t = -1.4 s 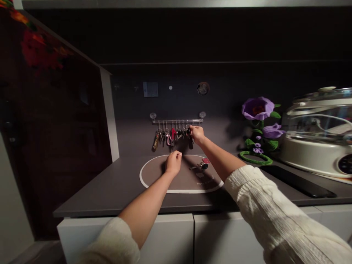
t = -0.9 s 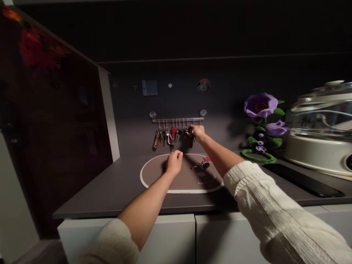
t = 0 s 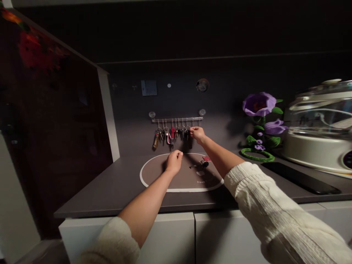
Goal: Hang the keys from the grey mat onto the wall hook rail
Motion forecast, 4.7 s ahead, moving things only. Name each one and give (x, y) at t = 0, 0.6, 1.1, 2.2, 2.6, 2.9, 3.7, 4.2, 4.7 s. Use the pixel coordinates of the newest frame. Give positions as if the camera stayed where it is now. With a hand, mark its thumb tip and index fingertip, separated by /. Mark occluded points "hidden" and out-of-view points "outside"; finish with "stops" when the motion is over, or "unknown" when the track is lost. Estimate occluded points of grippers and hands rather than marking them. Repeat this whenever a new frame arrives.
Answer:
silver and black key bunch: (203, 164) (203, 164) (203, 163) (201, 164) (199, 161) (196, 162) (192, 163) stops
left hand: (182, 153)/(183, 156) (186, 156)/(187, 158) (188, 159)/(189, 161) (188, 160)/(190, 161) (191, 160)/(192, 161) (194, 162)/(194, 159) (187, 154)/(189, 157) (184, 152)/(186, 154) (186, 153)/(187, 155)
right hand: (188, 129)/(190, 130) (193, 138)/(193, 137) (199, 155)/(199, 156) (198, 155)/(200, 158) (197, 151)/(200, 154) (196, 151)/(199, 154) (194, 153)/(196, 155) (192, 157)/(192, 155) (192, 155)/(192, 155)

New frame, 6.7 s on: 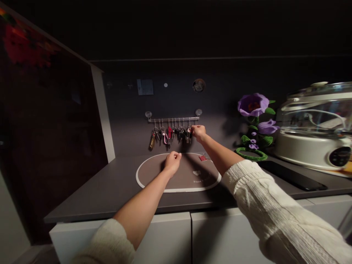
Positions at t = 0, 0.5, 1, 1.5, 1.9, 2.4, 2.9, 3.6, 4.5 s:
key with red tag: (202, 158) (202, 158) (202, 158) (202, 158) (201, 158) (201, 159) (197, 162) (193, 163) (189, 159)
left hand: (180, 153)/(180, 157) (181, 155)/(181, 157) (185, 158)/(183, 158) (185, 160)/(184, 160) (186, 160)/(185, 161) (187, 160)/(185, 161) (185, 160)/(185, 160) (189, 158)/(188, 159) (187, 155)/(186, 156)
right hand: (191, 126)/(191, 127) (192, 130)/(192, 130) (202, 143)/(201, 144) (206, 156)/(204, 153) (204, 157)/(203, 156) (202, 156)/(202, 156) (194, 155)/(195, 155) (190, 156)/(189, 156) (191, 153)/(192, 153)

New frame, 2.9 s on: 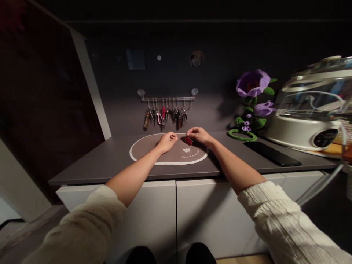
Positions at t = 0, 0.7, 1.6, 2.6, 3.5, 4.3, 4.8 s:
key with red tag: (188, 141) (184, 141) (181, 137) (191, 110) (191, 115) (188, 112) (188, 112)
left hand: (177, 139)/(178, 139) (181, 137)/(181, 138) (180, 134)/(179, 135) (177, 136)/(177, 138) (176, 137)/(176, 138) (165, 146)/(150, 121) (161, 154)/(147, 128)
right hand: (186, 135)/(188, 135) (181, 135)/(181, 135) (182, 132)/(184, 133) (194, 104)/(193, 105) (192, 111)/(192, 112) (182, 142)/(194, 119) (183, 149)/(195, 124)

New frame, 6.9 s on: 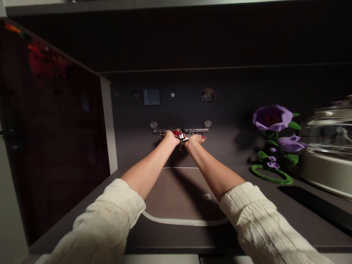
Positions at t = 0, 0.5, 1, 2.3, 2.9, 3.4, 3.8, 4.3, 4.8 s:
silver and black key bunch: hidden hidden (189, 180) hidden hidden hidden hidden (201, 183) (201, 183)
key with red tag: hidden (202, 131) (195, 166) hidden hidden hidden hidden (209, 181) (209, 181)
keys with tan strap: hidden hidden (160, 171) (137, 199) stops
keys with pink loop: hidden hidden (167, 179) hidden hidden hidden (151, 184) stops
keys with bright red fob: hidden (177, 133) (171, 176) (159, 188) stops
black key bunch: hidden (184, 140) (178, 181) hidden hidden hidden hidden hidden hidden

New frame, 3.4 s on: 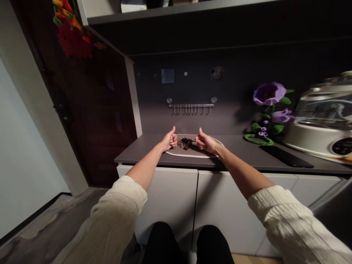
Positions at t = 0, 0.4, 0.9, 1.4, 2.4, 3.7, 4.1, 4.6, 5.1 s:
small black-headed key: hidden hidden hidden hidden (171, 138) (175, 133) (173, 121) (173, 113) (173, 115)
left hand: (174, 125)/(174, 138) (174, 125)/(174, 127) (172, 133)/(171, 134) (167, 142)/(168, 141) (172, 134)/(172, 135) (174, 131)/(174, 131) (171, 129)/(172, 131) stops
right hand: (200, 128)/(198, 141) (182, 129)/(183, 129) (176, 136)/(177, 136) (175, 138)/(176, 139) (174, 136)/(174, 137) (177, 131)/(178, 132) (175, 118)/(176, 119) (176, 110)/(175, 111) (175, 112)/(174, 112)

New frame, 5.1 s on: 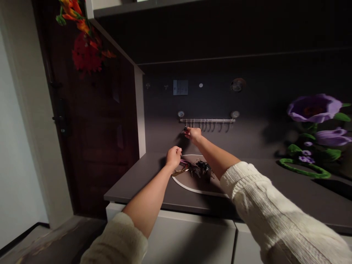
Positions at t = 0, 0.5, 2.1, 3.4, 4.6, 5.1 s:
keys with tan strap: (180, 171) (180, 171) (186, 171) (185, 166) (188, 161) (187, 151)
left hand: (180, 149)/(182, 152) (178, 149)/(180, 151) (190, 162)/(188, 163) (189, 153)/(188, 152) (192, 150)/(189, 150) (184, 144)/(184, 146)
right hand: (187, 128)/(187, 128) (188, 133)/(187, 133) (191, 162)/(192, 163) (192, 153)/(192, 154) (193, 152)/(193, 152) (195, 142)/(196, 142)

